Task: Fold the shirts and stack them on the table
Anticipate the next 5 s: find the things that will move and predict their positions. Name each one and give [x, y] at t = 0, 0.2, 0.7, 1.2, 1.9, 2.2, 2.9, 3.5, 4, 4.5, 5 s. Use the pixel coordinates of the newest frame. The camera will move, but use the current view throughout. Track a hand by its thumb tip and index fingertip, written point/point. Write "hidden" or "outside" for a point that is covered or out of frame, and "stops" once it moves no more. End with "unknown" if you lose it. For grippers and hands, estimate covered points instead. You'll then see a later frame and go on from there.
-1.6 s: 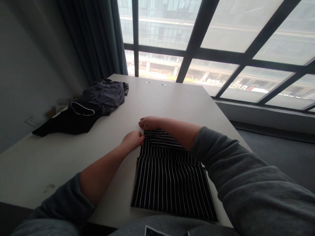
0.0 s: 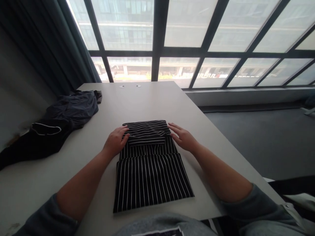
black shirt with white stripes: [150, 161] [149, 162] [149, 161] [148, 162] [149, 161] [149, 161] [149, 162] [149, 158] [148, 143] stops
left hand: [128, 134]/[129, 129] [137, 137]/[138, 130] [137, 145]/[140, 136] [131, 152]/[135, 143] [119, 207]/[129, 187] [120, 205]/[130, 199] [117, 191]/[133, 184] [113, 180]/[119, 176] [123, 128]/[123, 129] [126, 129]/[125, 130] [142, 138]/[143, 131]
right hand: [171, 134]/[166, 127] [166, 140]/[160, 133] [164, 145]/[158, 138] [168, 145]/[161, 140] [184, 170]/[176, 167] [190, 195]/[179, 188] [187, 181]/[174, 179] [187, 167]/[182, 166] [168, 126]/[167, 126] [166, 128]/[164, 126] [155, 135]/[149, 128]

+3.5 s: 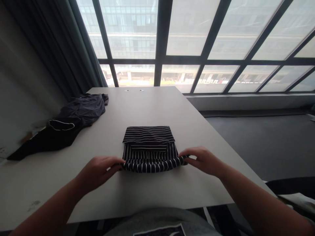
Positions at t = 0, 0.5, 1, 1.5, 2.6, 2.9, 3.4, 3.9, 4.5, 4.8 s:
black shirt with white stripes: [150, 150] [149, 140] [149, 141] [148, 138] [148, 140] [149, 142] [150, 142] [149, 139] [141, 140] [138, 139]
left hand: [119, 165]/[124, 164] [128, 126]/[127, 127] [130, 128]/[128, 129] [144, 135]/[145, 130] [134, 131]/[135, 125] [134, 130]/[134, 129] [133, 130]/[135, 128] [130, 128]/[131, 125] [125, 129]/[125, 130] [123, 126]/[122, 127]
right hand: [183, 158]/[178, 158] [168, 125]/[167, 125] [166, 128]/[164, 127] [155, 133]/[151, 127] [159, 132]/[161, 126] [160, 132]/[161, 125] [162, 132]/[162, 128] [161, 127]/[159, 123] [158, 129]/[149, 127] [154, 128]/[150, 130]

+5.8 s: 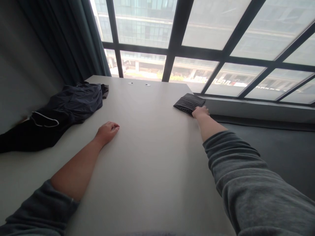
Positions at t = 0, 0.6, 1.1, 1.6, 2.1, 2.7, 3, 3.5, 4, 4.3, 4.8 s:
dark navy polo shirt with white trim: [74, 102] [74, 102] [74, 102] [74, 102] [74, 102] [74, 102] [67, 94] [50, 72] [107, 133] [115, 144] [115, 142]
left hand: [118, 128]/[118, 128] [120, 129]/[120, 129] [119, 129]/[120, 128] [120, 129]/[121, 128] [121, 132]/[122, 128] [88, 123]/[91, 117] unknown
right hand: [190, 110]/[194, 107] [180, 109]/[182, 109] [184, 117]/[183, 112] [180, 123]/[183, 118] [168, 140]/[168, 131] [169, 150]/[167, 140] [169, 151]/[167, 140] [168, 151]/[167, 140] [169, 145]/[169, 136] [175, 126]/[175, 119] [178, 114]/[182, 110]

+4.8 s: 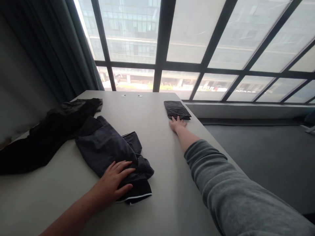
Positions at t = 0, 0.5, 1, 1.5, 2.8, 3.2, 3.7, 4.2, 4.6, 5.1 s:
dark navy polo shirt with white trim: [112, 154] [112, 154] [111, 150] [112, 151] [116, 153] [116, 157] [116, 160] [116, 158] [114, 155] [116, 157]
left hand: [129, 184]/[135, 171] [127, 193]/[135, 175] [126, 189]/[126, 169] [124, 177]/[131, 172] [113, 161]/[118, 159] [124, 175]/[118, 176] [127, 177]/[121, 184] [125, 172]/[120, 180] [131, 188]/[131, 170] [122, 170]/[127, 168]
right hand: [170, 120]/[173, 117] [171, 121]/[175, 117] [140, 202]/[131, 179] [147, 177]/[140, 174] [158, 162]/[157, 163] [160, 159]/[160, 159] [158, 161]/[158, 160] [151, 183]/[149, 173] [149, 180]/[150, 171] [154, 178]/[153, 176]

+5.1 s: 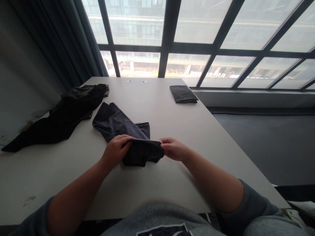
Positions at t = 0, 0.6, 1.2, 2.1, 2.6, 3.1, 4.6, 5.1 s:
dark navy polo shirt with white trim: [127, 132] [128, 132] [128, 132] [129, 130] [129, 132] [127, 129] [129, 131] [133, 138]
left hand: [133, 141]/[136, 141] [132, 142]/[133, 142] [135, 148]/[132, 147] [132, 141]/[131, 140] [135, 158]/[137, 156] [130, 140]/[124, 143] [133, 157]/[138, 148] [129, 144]/[128, 149]
right hand: [160, 146]/[159, 147] [154, 149]/[155, 143] [162, 139]/[163, 139] [162, 134]/[165, 131] [162, 142]/[158, 145] [161, 141]/[158, 142] [162, 139]/[162, 139] [164, 143]/[169, 144]

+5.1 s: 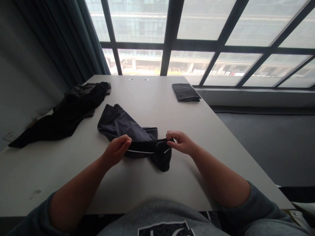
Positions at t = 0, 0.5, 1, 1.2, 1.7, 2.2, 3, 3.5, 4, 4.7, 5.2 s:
dark navy polo shirt with white trim: [134, 135] [137, 136] [137, 136] [137, 135] [141, 141] [142, 140] [144, 140] [152, 120] [157, 103] [164, 30] [168, 99]
left hand: [131, 141]/[130, 146] [133, 138]/[125, 142] [131, 133]/[129, 127] [138, 145]/[134, 135] [131, 134]/[131, 134] [136, 150]/[133, 142] [118, 135]/[124, 133] [104, 104]/[106, 104] [74, 30]/[80, 40] unknown
right hand: [166, 141]/[171, 142] [164, 138]/[169, 133] [167, 132]/[163, 130] [163, 131]/[162, 131] [166, 131]/[164, 133] [166, 145]/[167, 143] [173, 140]/[174, 138] [197, 113]/[192, 113] unknown

